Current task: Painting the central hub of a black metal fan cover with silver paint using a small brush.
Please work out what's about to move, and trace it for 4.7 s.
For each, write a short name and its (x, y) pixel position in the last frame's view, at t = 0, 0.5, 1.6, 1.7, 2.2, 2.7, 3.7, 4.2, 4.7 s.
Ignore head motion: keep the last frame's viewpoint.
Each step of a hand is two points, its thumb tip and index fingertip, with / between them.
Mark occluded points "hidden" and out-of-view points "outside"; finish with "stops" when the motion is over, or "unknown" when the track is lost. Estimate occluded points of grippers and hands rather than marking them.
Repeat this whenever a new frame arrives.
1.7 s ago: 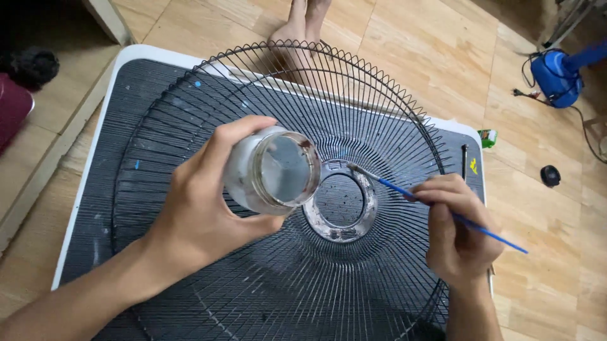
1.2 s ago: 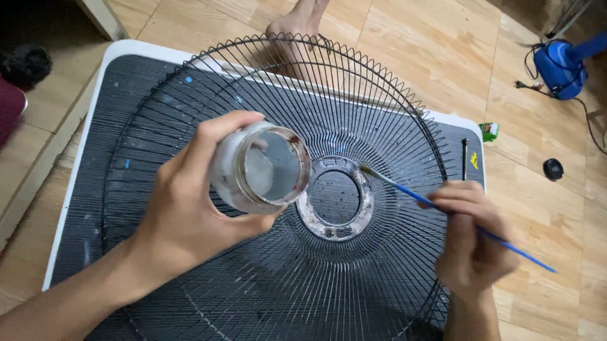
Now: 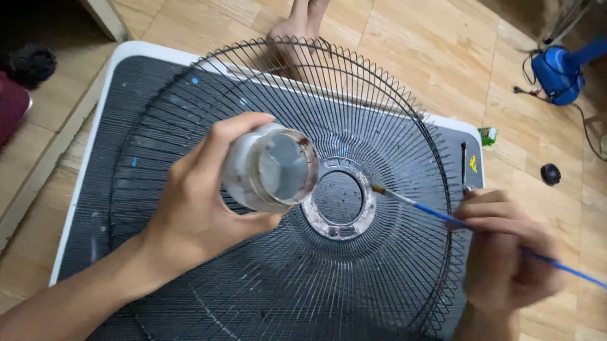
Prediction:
blue paintbrush: (491, 236) (377, 204) (470, 220) (451, 215) (476, 213) (497, 207) (466, 247) (466, 272) (459, 276)
left hand: (286, 212)/(266, 120) (285, 220)/(281, 123) (279, 206)/(268, 114) (279, 207)/(271, 115) (281, 206)/(271, 115) (280, 205)/(274, 116) (284, 207)/(274, 119) (283, 206)/(277, 118) (286, 206)/(279, 119)
right hand: (496, 225)/(485, 229) (320, 201)/(314, 194) (458, 210)/(447, 208) (439, 208)/(426, 203) (469, 205)/(455, 200) (542, 217)/(509, 205) (452, 236)/(441, 230) (447, 258)/(440, 253) (449, 269)/(439, 261)

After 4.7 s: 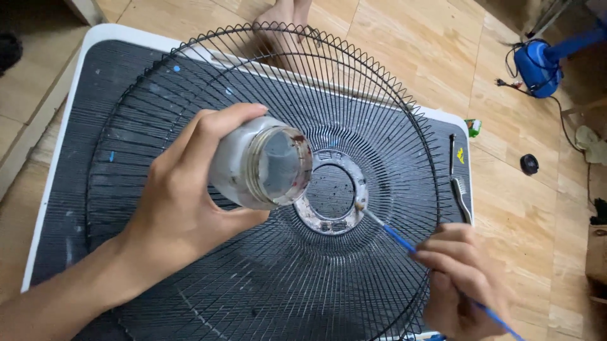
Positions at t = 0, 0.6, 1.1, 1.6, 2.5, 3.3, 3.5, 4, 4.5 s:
glass jar: (261, 163) (262, 164) (258, 170) (252, 162) (266, 174) (271, 110) (269, 109) (280, 127) (273, 127)
blue paintbrush: (444, 275) (455, 276) (358, 149) (333, 140) (366, 155) (344, 89) (334, 90) (353, 109) (316, 119)
thin metal scraping tool: (451, 154) (451, 154) (451, 154) (451, 154) (445, 183) (398, 267) (352, 264) (349, 236) (360, 236)
black wire fan cover: (330, 191) (330, 191) (330, 191) (330, 191) (330, 191) (295, 235) (295, 241) (299, 241) (303, 237)
left hand: (269, 203)/(261, 111) (270, 205)/(262, 113) (278, 215)/(259, 114) (272, 202)/(255, 106) (278, 219)/(270, 121) (279, 178)/(290, 84) (272, 184)/(298, 77) (276, 194)/(297, 112) (272, 195)/(281, 121)
right hand: (435, 267)/(424, 259) (470, 298)/(460, 280) (429, 218)/(465, 121) (462, 207)/(479, 193) (409, 183)/(439, 191) (397, 286)/(406, 276) (359, 283)/(363, 273) (349, 247)/(362, 252) (362, 244)/(380, 254)

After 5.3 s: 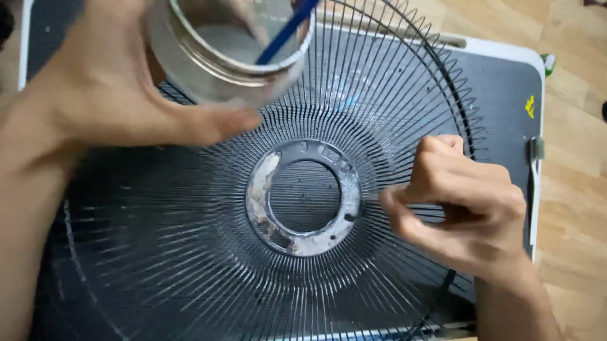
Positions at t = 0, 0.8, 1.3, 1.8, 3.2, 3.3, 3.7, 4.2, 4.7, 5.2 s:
glass jar: (230, 45) (218, 38) (210, 45) (204, 40) (196, 35) (194, 32) (203, 34) (205, 40) (204, 42) (199, 39)
blue paintbrush: (287, 29) (277, 22) (269, 30) (267, 25) (261, 20) (256, 18) (263, 20) (265, 23) (263, 25) (258, 24)
thin metal scraping tool: (376, 197) (371, 193) (366, 194) (365, 197) (362, 205) (350, 223) (365, 202) (364, 207) (360, 217) (364, 187)
left hand: (247, 143)/(243, 27) (234, 132)/outside (227, 138)/(231, 3) (226, 135)/(237, 4) (218, 133)/outside (216, 127)/outside (224, 125)/outside (230, 130)/outside (226, 129)/(229, 6) (219, 134)/outside
right hand: (383, 200)/(407, 217) (375, 198)/(396, 218) (373, 201)/(391, 217) (371, 204)/(386, 223) (366, 210)/(389, 234) (355, 225)/(376, 244) (368, 206)/(389, 228) (368, 205)/(391, 238) (369, 216)/(395, 256) (366, 195)/(382, 206)

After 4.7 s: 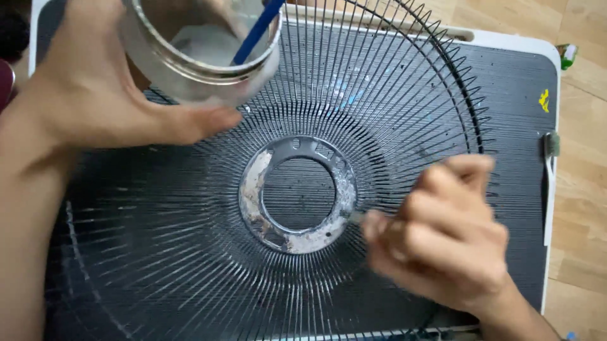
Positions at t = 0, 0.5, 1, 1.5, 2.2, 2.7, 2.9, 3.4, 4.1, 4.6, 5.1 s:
glass jar: (202, 50) (197, 48) (198, 51) (196, 56) (191, 46) (184, 50) (182, 51) (182, 53) (188, 54) (183, 49) (183, 52)
blue paintbrush: (258, 31) (253, 31) (252, 30) (257, 38) (247, 26) (244, 30) (243, 32) (241, 33) (249, 36) (239, 31) (238, 33)
thin metal scraping tool: (360, 217) (364, 188) (382, 189) (378, 187) (382, 184) (374, 219) (375, 216) (376, 209) (380, 209) (371, 210) (364, 213)
left hand: (227, 132)/(224, 15) (220, 138)/(215, 5) (224, 139)/outside (223, 144)/(211, 1) (216, 123)/outside (215, 140)/(212, 8) (217, 136)/(214, 12) (214, 135)/(201, 1) (222, 136)/(211, 2) (210, 124)/outside (209, 126)/outside
right hand: (368, 216)/(394, 256) (366, 195)/(380, 206) (384, 196)/(406, 216) (384, 193)/(401, 211) (384, 191)/(405, 210) (380, 222)/(417, 248) (386, 220)/(417, 242) (386, 213)/(407, 229) (391, 213)/(410, 234) (379, 216)/(405, 240) (374, 217)/(395, 234)

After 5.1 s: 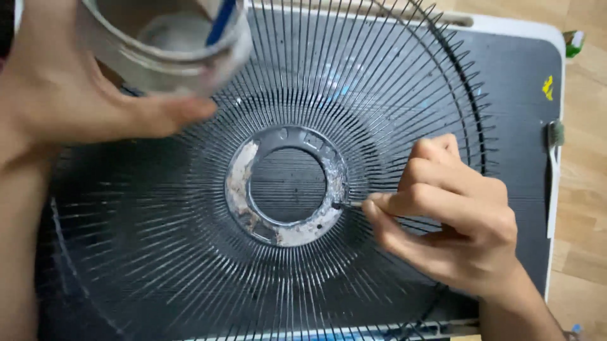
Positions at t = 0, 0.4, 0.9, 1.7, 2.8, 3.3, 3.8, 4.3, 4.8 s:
glass jar: (165, 42) (171, 45) (159, 38) (164, 39) (166, 41) (173, 48) (181, 45) (174, 47) (177, 50)
blue paintbrush: (222, 21) (221, 24) (220, 15) (219, 16) (222, 20) (233, 26) (237, 26) (233, 26) (238, 30)
thin metal scraping tool: (357, 205) (364, 176) (370, 183) (369, 173) (372, 170) (373, 182) (368, 164) (370, 172) (362, 178)
left hand: (196, 119)/outside (200, 121)/outside (201, 121)/outside (197, 121)/outside (193, 114)/outside (210, 122)/outside (212, 119)/outside (208, 119)/outside (216, 126)/outside
right hand: (366, 209)/(388, 225) (367, 182)/(391, 209) (376, 185)/(404, 208) (370, 181)/(396, 209) (377, 176)/(406, 204) (381, 188)/(407, 205) (373, 170)/(391, 192) (374, 180)/(397, 202) (369, 186)/(395, 207)

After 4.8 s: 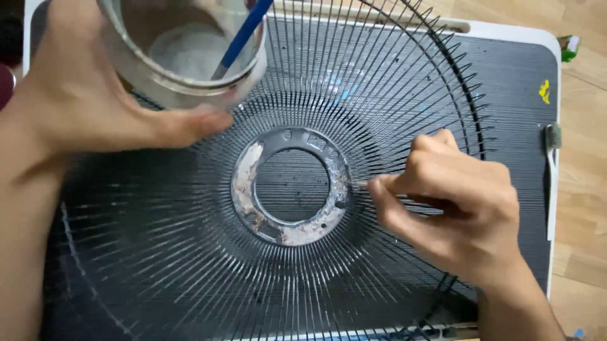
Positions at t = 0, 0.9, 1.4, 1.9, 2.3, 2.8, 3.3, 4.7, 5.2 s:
glass jar: (184, 55) (186, 54) (182, 45) (185, 54) (192, 50) (180, 52) (184, 53) (198, 60) (191, 49)
thin metal scraping tool: (364, 183) (365, 179) (360, 163) (358, 185) (365, 165) (362, 180) (357, 184) (346, 170) (341, 171)
left hand: (221, 129)/(205, 1) (218, 127)/outside (213, 133)/outside (214, 130)/outside (219, 123)/outside (213, 127)/outside (214, 125)/outside (221, 133)/(203, 5) (221, 134)/outside
right hand: (371, 191)/(396, 212) (370, 178)/(395, 207) (367, 180)/(394, 209) (368, 182)/(393, 211) (369, 177)/(395, 213) (367, 183)/(385, 207) (366, 181)/(389, 216) (356, 186)/(371, 202) (348, 179)/(375, 198)

